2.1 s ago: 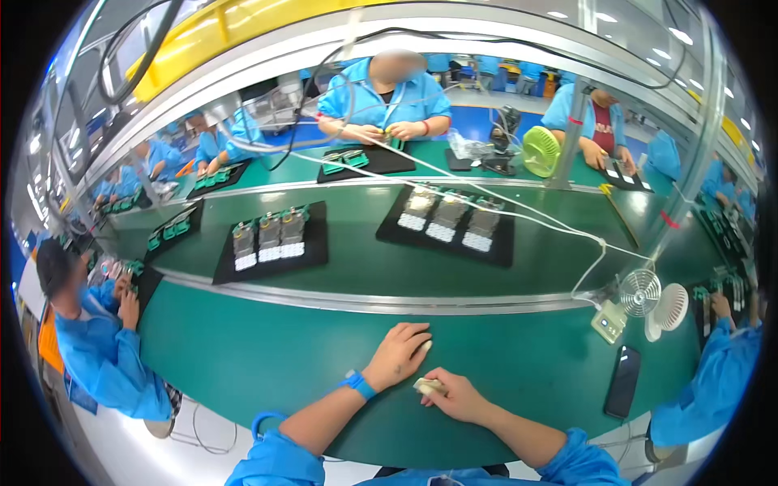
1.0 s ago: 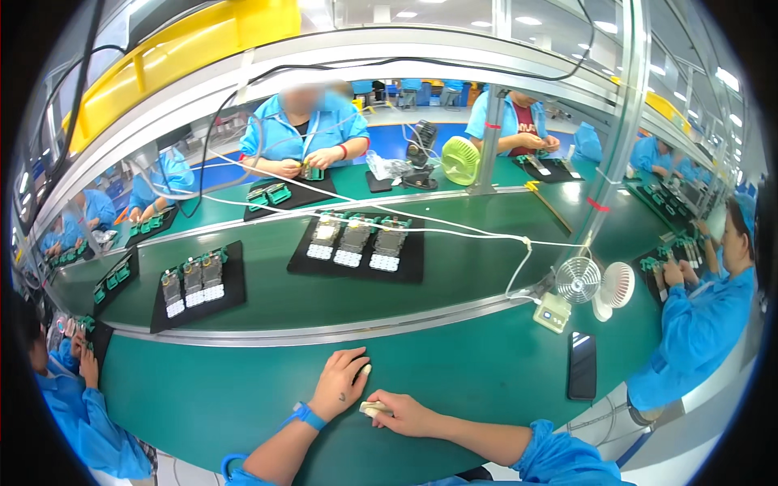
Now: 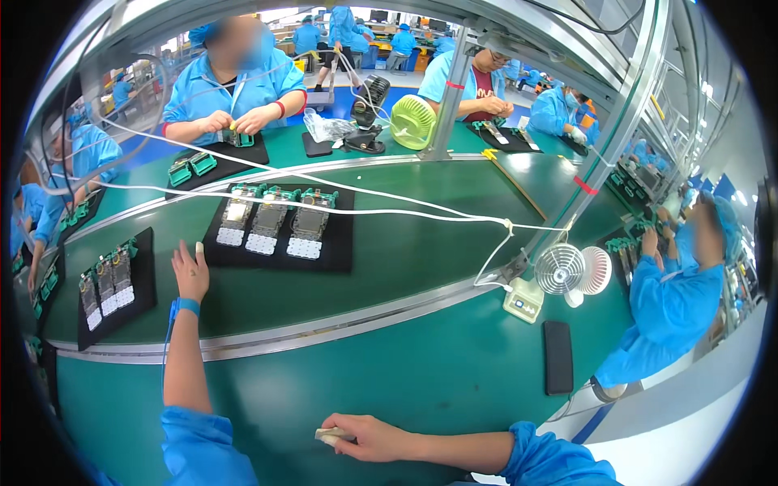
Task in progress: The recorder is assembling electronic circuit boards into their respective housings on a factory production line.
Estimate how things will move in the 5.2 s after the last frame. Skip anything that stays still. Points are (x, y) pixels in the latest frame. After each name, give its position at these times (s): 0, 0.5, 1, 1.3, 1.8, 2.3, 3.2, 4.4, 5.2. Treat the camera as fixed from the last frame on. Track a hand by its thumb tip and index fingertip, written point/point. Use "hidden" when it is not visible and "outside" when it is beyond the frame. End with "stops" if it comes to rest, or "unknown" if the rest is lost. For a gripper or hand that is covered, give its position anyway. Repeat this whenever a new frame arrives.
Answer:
black foam tray: (280, 228) (280, 232) (296, 303) (345, 391) (378, 403) stops
circuit board with green housing: (237, 215) (233, 227) (247, 311) (285, 400) (328, 409) (350, 419) (349, 414) (350, 440) (357, 441)
circuit board with green housing: (270, 220) (270, 225) (295, 291) (345, 393) (387, 401) (400, 391) (393, 408) stops
circuit board with green housing: (311, 224) (314, 221) (345, 267) (410, 377) (443, 384) stops
small cream pry tool: (332, 435) (325, 437) (325, 415) (455, 351) (431, 405) (411, 421) (379, 438) (358, 421) (373, 424)
left hand: (199, 250)/(183, 240) (204, 259)/(193, 251) (244, 365)/(222, 333) (269, 459)/(234, 413) (311, 448)/(282, 414) (367, 454)/(347, 431) (364, 445)/(354, 447) (337, 443)/(323, 415) (337, 433)/(331, 413)
right hand: (332, 441)/(323, 432) (321, 444)/(315, 436) (327, 424)/(320, 412) (456, 354)/(459, 343) (429, 414)/(428, 399) (413, 431)/(410, 416) (379, 446)/(382, 434) (353, 433)/(344, 421) (366, 439)/(349, 426)

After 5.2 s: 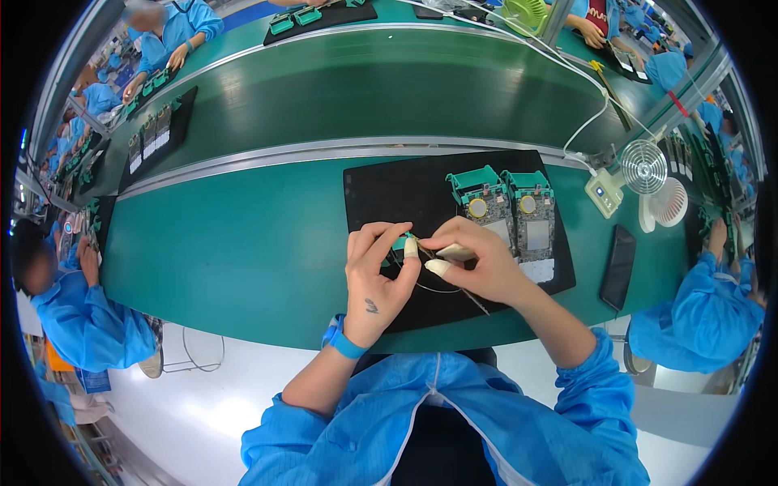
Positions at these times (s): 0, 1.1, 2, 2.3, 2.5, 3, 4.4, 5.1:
circuit board with green housing: (429, 267) (420, 273) (415, 287) (417, 285) (419, 283) stops
small cream pry tool: (451, 252) (435, 252) (421, 313) (441, 307) (424, 316) (420, 312) (416, 306) (437, 315)
left hand: (408, 256)/(409, 229) (394, 286)/(396, 250) (395, 315)/(383, 277) (398, 316)/(384, 275) (397, 312)/(382, 272) (398, 313)/(384, 274) (396, 308)/(384, 267) (408, 304)/(389, 258)
right hand: (438, 270)/(425, 247) (424, 272)/(417, 254) (422, 325)/(420, 311) (426, 324)/(432, 301) (411, 329)/(421, 309) (407, 326)/(420, 304) (406, 316)/(415, 303) (440, 320)/(437, 303)

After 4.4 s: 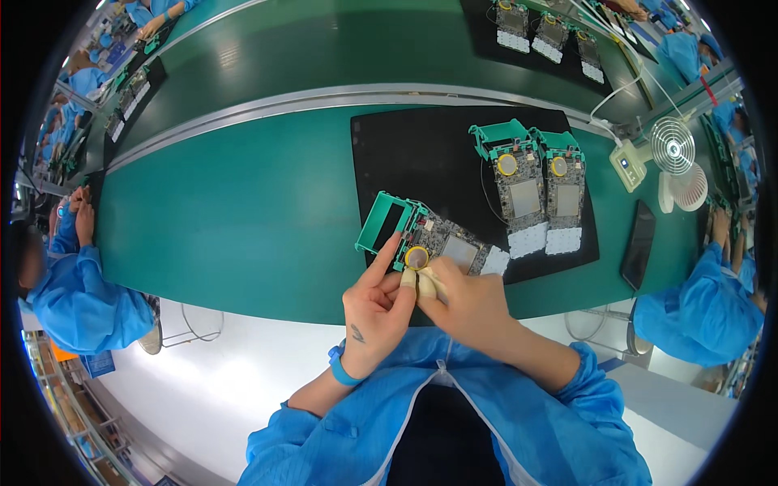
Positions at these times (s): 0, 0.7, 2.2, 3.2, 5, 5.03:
circuit board with green housing: (438, 244) (440, 245) (423, 228) (423, 237) (437, 230) (437, 230)
small cream pry tool: (432, 278) (456, 289) (456, 264) (467, 196) (435, 224) (435, 224)
left hand: (408, 280)/(393, 231) (423, 276)/(400, 220) (418, 251)/(387, 194) (385, 263)/(365, 212) (406, 229)/(410, 210) (406, 229)/(409, 210)
right hand: (420, 290)/(431, 275) (458, 295)/(458, 276) (460, 277)/(447, 247) (459, 217)/(459, 194) (423, 239)/(431, 215) (423, 239)/(431, 215)

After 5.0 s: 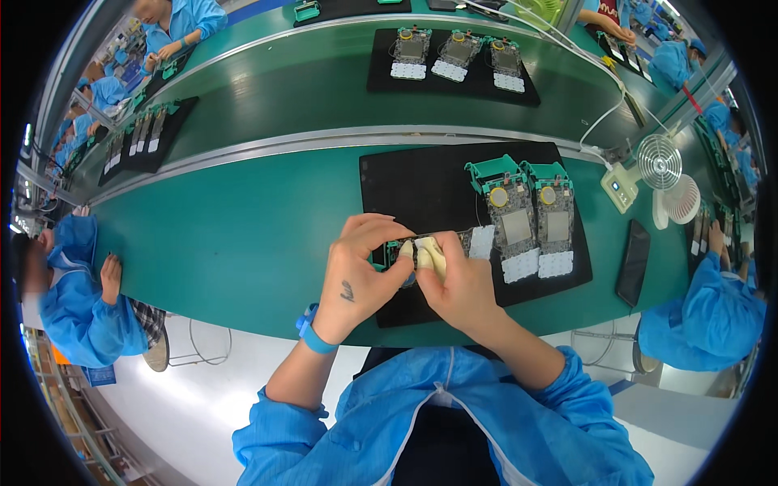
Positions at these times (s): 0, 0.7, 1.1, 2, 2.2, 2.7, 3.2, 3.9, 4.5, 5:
circuit board with green housing: (432, 253) (428, 254) (429, 256) (441, 222) (472, 213) (526, 211) stops
circuit board with green housing: (509, 217) (509, 217) (509, 217) (507, 219) (536, 205) (442, 205) (446, 210) (441, 215) (434, 219) (443, 218)
small cream pry tool: (432, 252) (429, 259) (441, 261) (532, 219) (558, 215) (476, 204) (477, 211) (468, 214) stops
left hand: (405, 254)/(408, 237) (405, 262)/(408, 244) (404, 266)/(405, 243) (425, 244)/(402, 203) (459, 233)/(443, 190) (432, 205)/(441, 196) (427, 211)/(427, 215) (421, 212)/(418, 216) (416, 217)/(414, 224) (421, 214)/(420, 219)
right hand: (421, 266)/(428, 244) (416, 272)/(428, 250) (448, 272)/(446, 252) (530, 223)/(527, 219) (556, 220)/(557, 205) (474, 215)/(471, 202) (471, 219)/(470, 211) (464, 222)/(463, 215) (458, 227)/(457, 219) (461, 224)/(462, 214)

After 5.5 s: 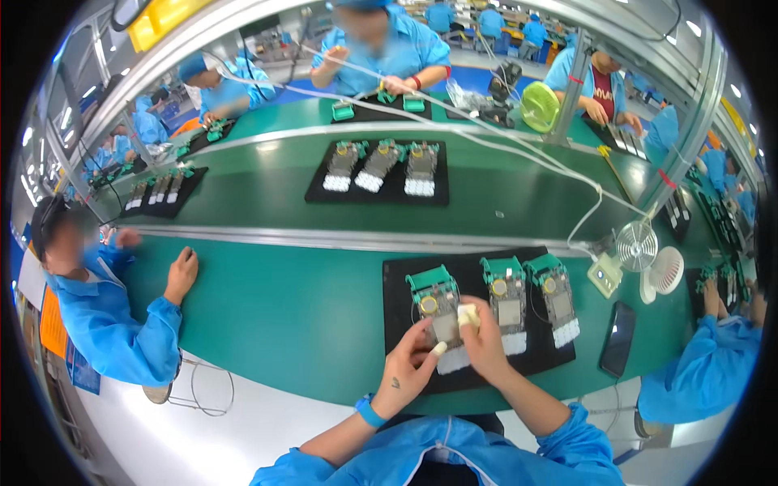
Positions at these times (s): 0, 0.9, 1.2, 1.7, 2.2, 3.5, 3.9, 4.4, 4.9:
circuit board with green housing: (441, 317) (459, 310) (463, 310) (465, 308) (476, 311) (486, 317) (488, 317) (488, 315) (490, 309)
small cream pry tool: (468, 315) (480, 339) (484, 338) (488, 335) (498, 314) (486, 299) (486, 297) (496, 311) (497, 323)
left hand: (435, 349)/(422, 319) (462, 343)/(454, 344) (466, 342)/(458, 344) (467, 336)/(460, 336) (454, 306)/(460, 283) (469, 313)/(471, 294) (468, 312)/(471, 294) (471, 308)/(475, 291) (471, 316)/(479, 290)
right hand: (467, 321)/(466, 302) (474, 348)/(482, 334) (477, 348)/(484, 334) (483, 341)/(488, 333) (492, 318)/(493, 309) (481, 304)/(478, 297) (482, 303)/(479, 296) (491, 317)/(485, 304) (497, 330)/(495, 321)

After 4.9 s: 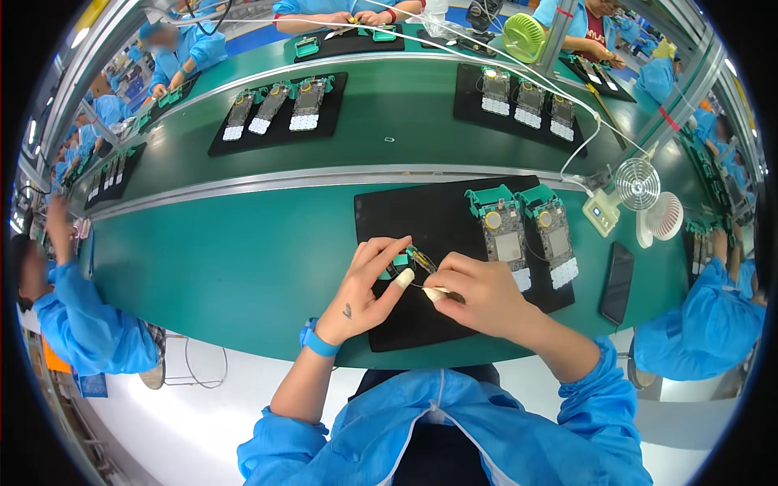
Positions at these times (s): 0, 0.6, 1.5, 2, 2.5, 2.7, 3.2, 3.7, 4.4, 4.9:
circuit board with green housing: (428, 270) (418, 290) (409, 293) (413, 291) (420, 285) stops
small cream pry tool: (438, 290) (431, 296) (415, 319) (438, 309) (419, 312) (414, 314) (421, 316) (418, 310) (423, 306) (436, 318)
left hand: (402, 279)/(411, 243) (388, 314)/(389, 280) (390, 323)/(379, 287) (398, 321)/(384, 285) (399, 318)/(381, 280) (399, 318)/(382, 280) (399, 316)/(381, 278) (397, 315)/(379, 277) (395, 312)/(377, 275) (403, 309)/(382, 268)
right hand: (438, 298)/(433, 287) (424, 307)/(418, 294) (412, 327)/(408, 312) (424, 326)/(428, 300) (411, 326)/(418, 310) (408, 328)/(415, 313) (430, 322)/(419, 301) (411, 324)/(416, 305) (415, 321)/(418, 301) (440, 323)/(435, 306)

